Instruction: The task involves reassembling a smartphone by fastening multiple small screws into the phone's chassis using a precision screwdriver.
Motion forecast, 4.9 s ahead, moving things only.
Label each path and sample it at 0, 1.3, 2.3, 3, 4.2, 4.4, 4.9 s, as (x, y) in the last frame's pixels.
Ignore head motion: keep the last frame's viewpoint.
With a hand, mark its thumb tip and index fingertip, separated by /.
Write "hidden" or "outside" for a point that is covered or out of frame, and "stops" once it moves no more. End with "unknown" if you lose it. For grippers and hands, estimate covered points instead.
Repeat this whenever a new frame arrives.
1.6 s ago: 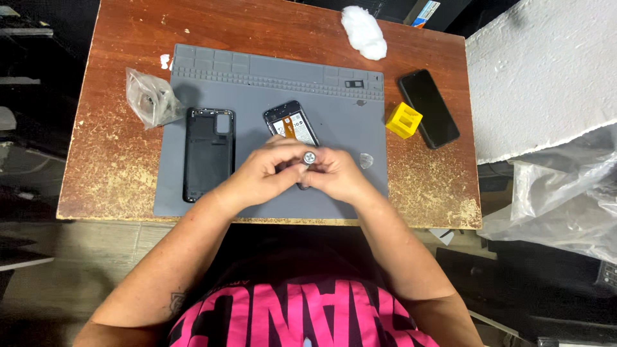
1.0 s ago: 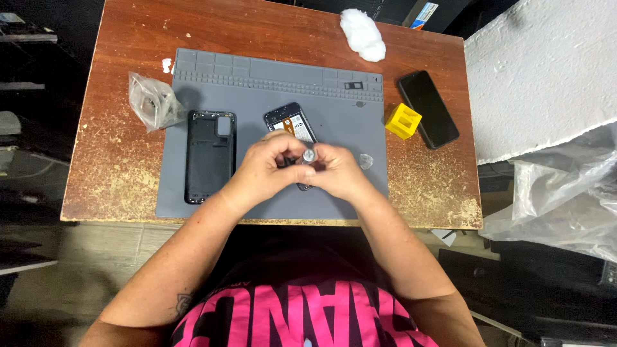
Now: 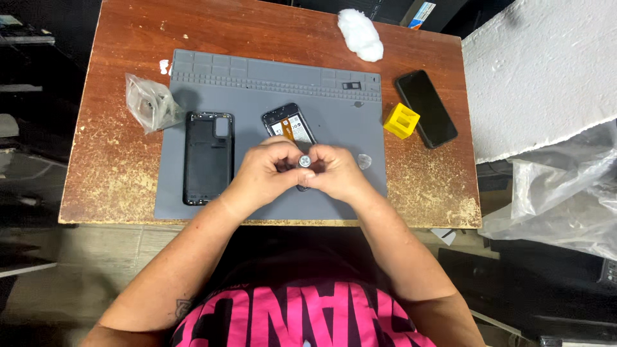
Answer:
silver precision screwdriver: (305, 163) (353, 151) (372, 169) (380, 172) stops
opened smartphone with exposed battery: (293, 143) (297, 146) (297, 157) (297, 166) stops
left hand: (312, 179)/(304, 162) (279, 137)/(283, 117) (263, 145)/(264, 133) (254, 169)/(254, 150) (260, 178)/(248, 139) stops
right hand: (294, 178)/(302, 166) (335, 156)/(335, 151) (369, 166)/(362, 166) (382, 171)/(370, 170) stops

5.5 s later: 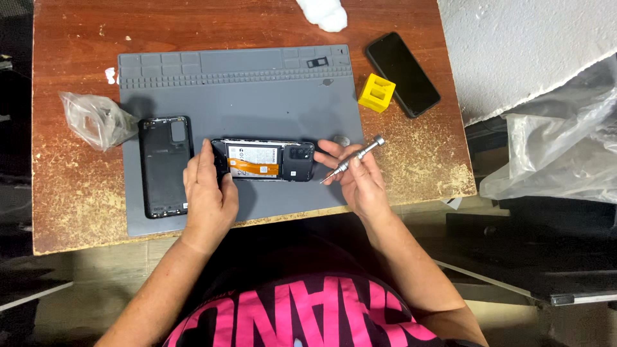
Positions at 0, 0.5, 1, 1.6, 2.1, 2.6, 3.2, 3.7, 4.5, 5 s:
silver precision screwdriver: (354, 159) (354, 158) (359, 100) (318, 96) (315, 97) (329, 112) (322, 116) stops
left hand: (227, 181)/(207, 142) (228, 180)/(207, 142) (230, 178)/(210, 145) (230, 176)/(219, 145) (229, 177)/(219, 145) (230, 177)/(220, 145) (231, 177)/(222, 146) (233, 177)/(226, 147) (288, 159)/(288, 141) (291, 157)/(293, 143)
right hand: (356, 159)/(343, 158) (356, 158)/(342, 158) (340, 106)/(340, 99) (306, 99)/(308, 92) (303, 100)/(305, 92) (319, 111)/(320, 109) (310, 118)/(314, 116) stops

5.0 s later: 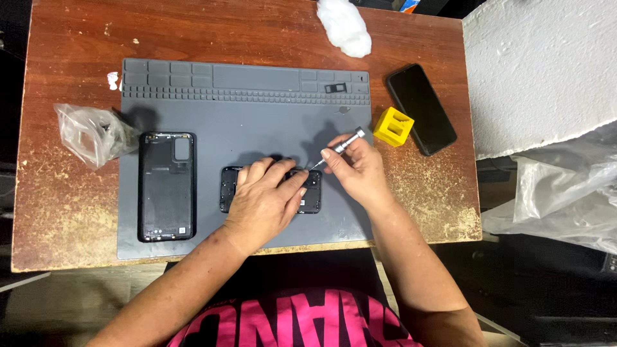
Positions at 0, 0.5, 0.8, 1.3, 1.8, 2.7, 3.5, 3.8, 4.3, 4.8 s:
silver precision screwdriver: (338, 149) (343, 149) (340, 151) (339, 152) (328, 159) (316, 154) (322, 154) (322, 155) (318, 156) (324, 158)
left hand: (302, 192)/(306, 176) (300, 188)/(304, 175) (299, 185)/(302, 172) (300, 186)/(302, 173) (312, 167)/(313, 158) (324, 164)/(317, 159) (323, 165)/(330, 122) (326, 165)/(329, 139) (324, 168)/(326, 153) (326, 172)/(323, 159)
right hand: (323, 151)/(329, 148) (329, 150)/(334, 147) (326, 154)/(331, 149) (323, 155)/(329, 149) (309, 163)/(319, 154) (304, 176)/(317, 161) (308, 173)/(316, 161) (305, 176)/(310, 160) (306, 174)/(312, 163) (303, 180)/(312, 160)

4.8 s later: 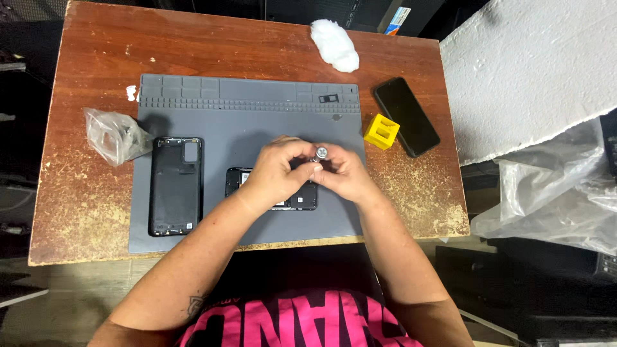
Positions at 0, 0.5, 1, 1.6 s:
silver precision screwdriver: (319, 156) (321, 155) (319, 154) (324, 143)
left hand: (321, 168)/(318, 156) (324, 165)/(321, 159) (311, 162)/(318, 141) (302, 219)/(302, 177)
right hand: (301, 177)/(308, 159) (306, 172)/(319, 164) (302, 171)/(310, 165) (317, 147)/(325, 141)

